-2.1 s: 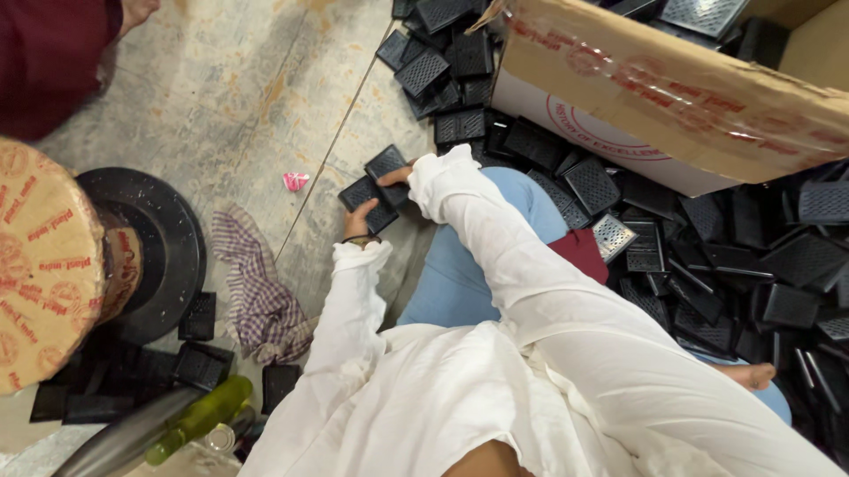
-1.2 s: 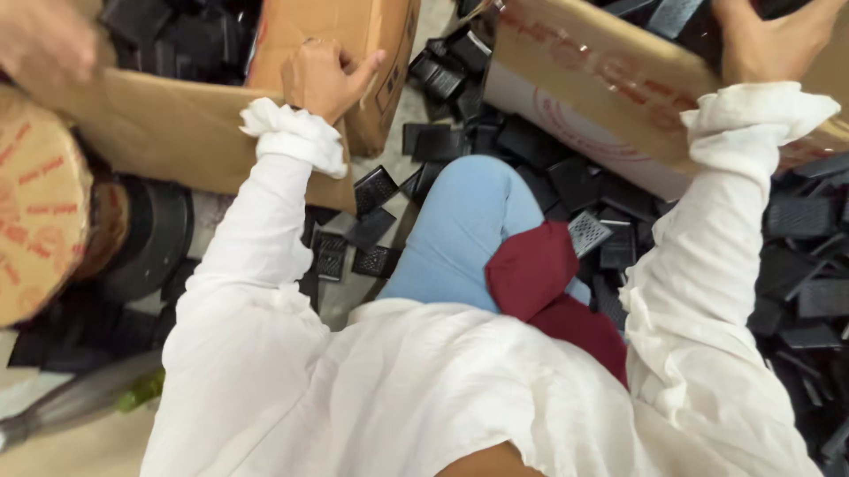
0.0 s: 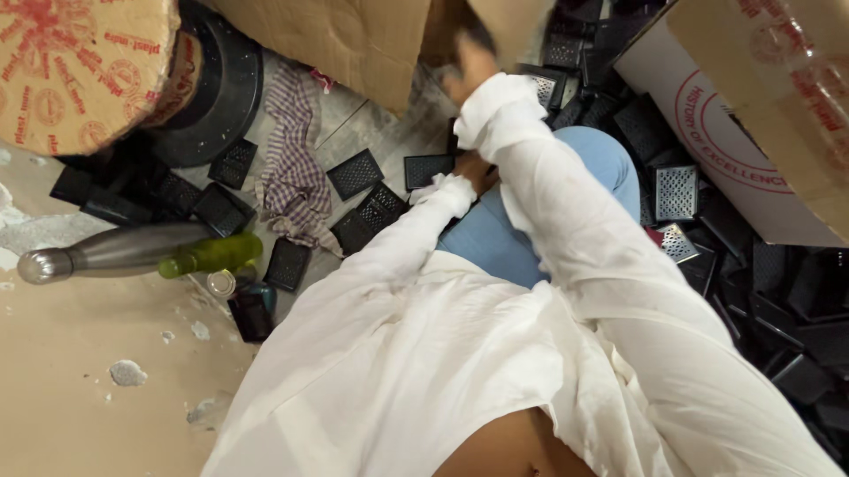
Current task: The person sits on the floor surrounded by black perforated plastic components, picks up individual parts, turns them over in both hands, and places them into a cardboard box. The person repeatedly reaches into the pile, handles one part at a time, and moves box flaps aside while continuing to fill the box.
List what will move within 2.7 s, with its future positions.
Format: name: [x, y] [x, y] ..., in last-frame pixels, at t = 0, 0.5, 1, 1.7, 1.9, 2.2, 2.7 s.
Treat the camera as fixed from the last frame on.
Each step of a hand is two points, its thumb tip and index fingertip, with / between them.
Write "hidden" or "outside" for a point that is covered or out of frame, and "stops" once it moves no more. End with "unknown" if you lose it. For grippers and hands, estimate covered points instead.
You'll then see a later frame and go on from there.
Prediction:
black perforated plastic piece: [354, 174] [375, 167] hidden hidden hidden hidden hidden
left hand: [518, 170]/[515, 133] [405, 237]/[373, 171] [533, 134]/[506, 86] [424, 43]/[409, 2] unknown
right hand: [417, 74]/[443, 4] [438, 221]/[409, 187] [503, 134]/[507, 101] [692, 208]/[701, 197] [696, 193]/[708, 181] [685, 207]/[699, 193] [602, 159]/[626, 123]

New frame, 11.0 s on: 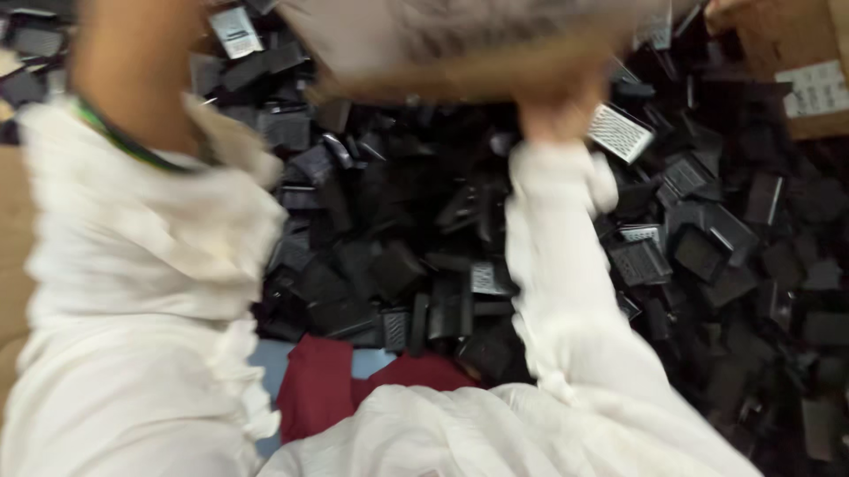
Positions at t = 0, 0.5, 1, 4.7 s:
white printed cardboard box with red-lettered tape: [458, 40] [459, 90] [517, 198] hidden
right hand: [589, 37]/outside [545, 73]/[521, 53] [656, 286]/[637, 236] [482, 218]/[475, 199]

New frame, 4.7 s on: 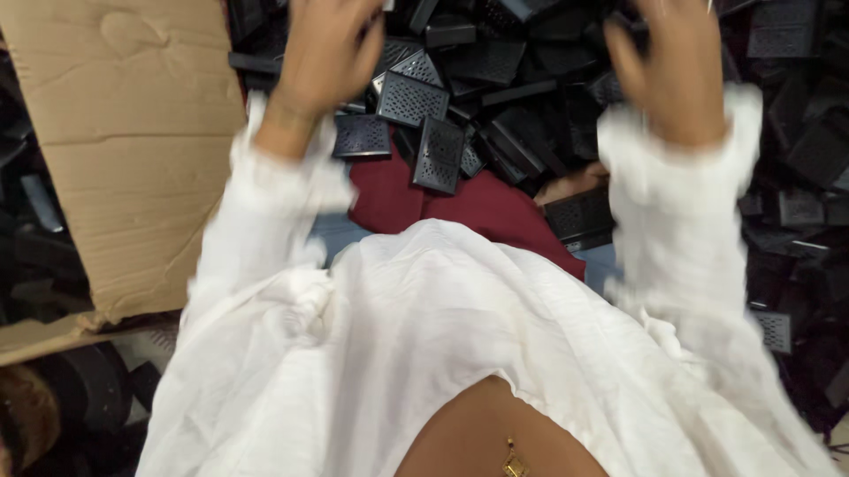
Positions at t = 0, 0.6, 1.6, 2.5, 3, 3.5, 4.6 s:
black perforated plastic case half: [358, 136] [358, 136] [285, 172] [425, 128] [402, 113] [402, 112] hidden
black perforated plastic cover: hidden hidden [468, 125] [454, 115] [431, 114] [433, 114] hidden
left hand: [359, 38]/[379, 11] [359, 256]/[374, 239] [311, 161]/[290, 118] [433, 101]/[439, 97] [354, 72]/[417, 52] [363, 76]/[426, 59] unknown
right hand: [620, 42]/[627, 7] [522, 146]/[522, 115] [469, 157]/[461, 119] [465, 116]/[473, 80] [431, 154]/[443, 104] [430, 158]/[442, 109] [465, 77]/[463, 56]

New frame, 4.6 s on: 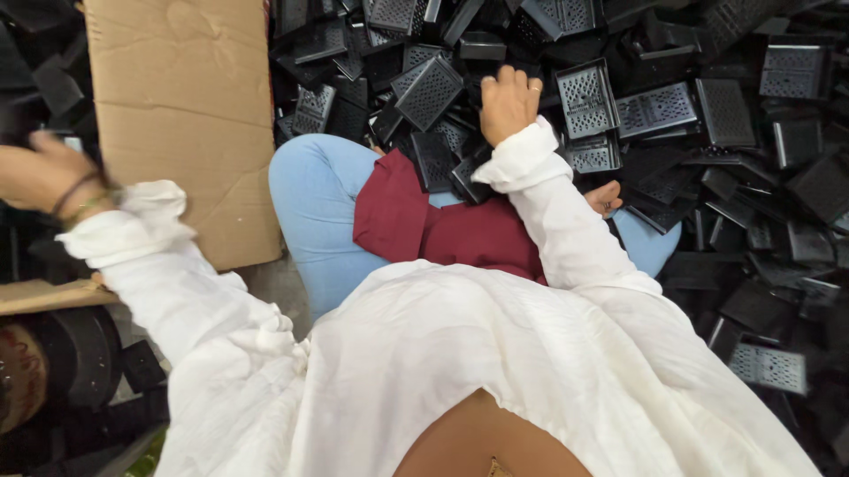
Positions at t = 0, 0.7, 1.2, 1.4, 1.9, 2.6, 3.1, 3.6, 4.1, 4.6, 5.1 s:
shiny black perforated plastic case half: hidden [530, 118] [551, 136] [520, 108] [472, 91] [466, 98] [455, 99] outside hidden hidden hidden
black plastic case half: hidden hidden [474, 91] [474, 127] [457, 90] hidden hidden hidden hidden hidden hidden
black plastic case: hidden hidden hidden hidden hidden hidden hidden hidden [489, 80] [396, 127] [483, 81]
right hand: [487, 100]/[487, 81] [566, 123]/[569, 99] [543, 157]/[572, 120] [523, 142]/[533, 98] [477, 123]/[493, 101] [462, 131]/[482, 93] [456, 138]/[471, 96] [525, 12]/[531, 3] [518, 56]/[520, 42] [492, 90]/[497, 61] [471, 124]/[506, 81]

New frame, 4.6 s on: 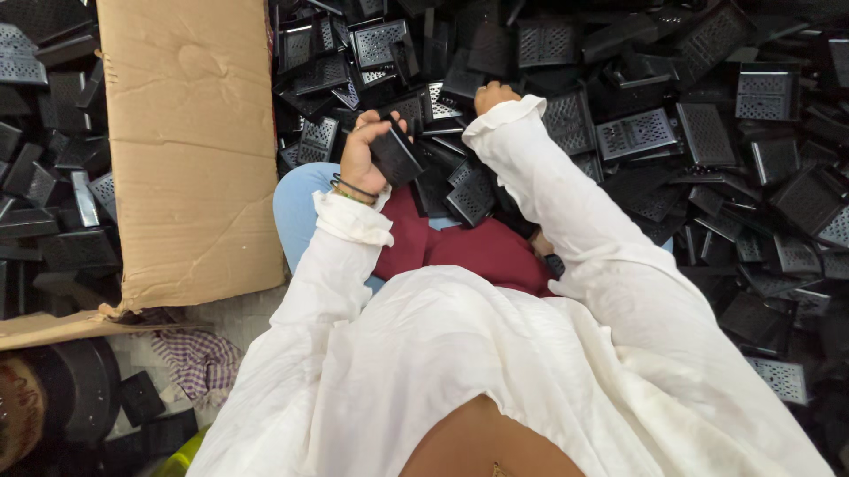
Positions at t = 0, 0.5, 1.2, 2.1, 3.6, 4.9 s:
black plastic case: [394, 154] [476, 109] [449, 119] hidden hidden hidden
black plastic case half: hidden hidden hidden [404, 69] [425, 116] hidden
black perforated plastic cover: hidden hidden hidden [493, 54] [462, 147] hidden
left hand: [387, 123]/[377, 111] [461, 102]/[472, 107] [461, 111]/[456, 80] [417, 88]/[410, 67] [384, 97]/[435, 79] [394, 130]/[386, 98]
right hand: [484, 116]/[489, 90] [466, 150]/[498, 109] [451, 172]/[468, 129] [480, 70]/[496, 39] [447, 174]/[465, 134] [515, 28]/[526, 5]

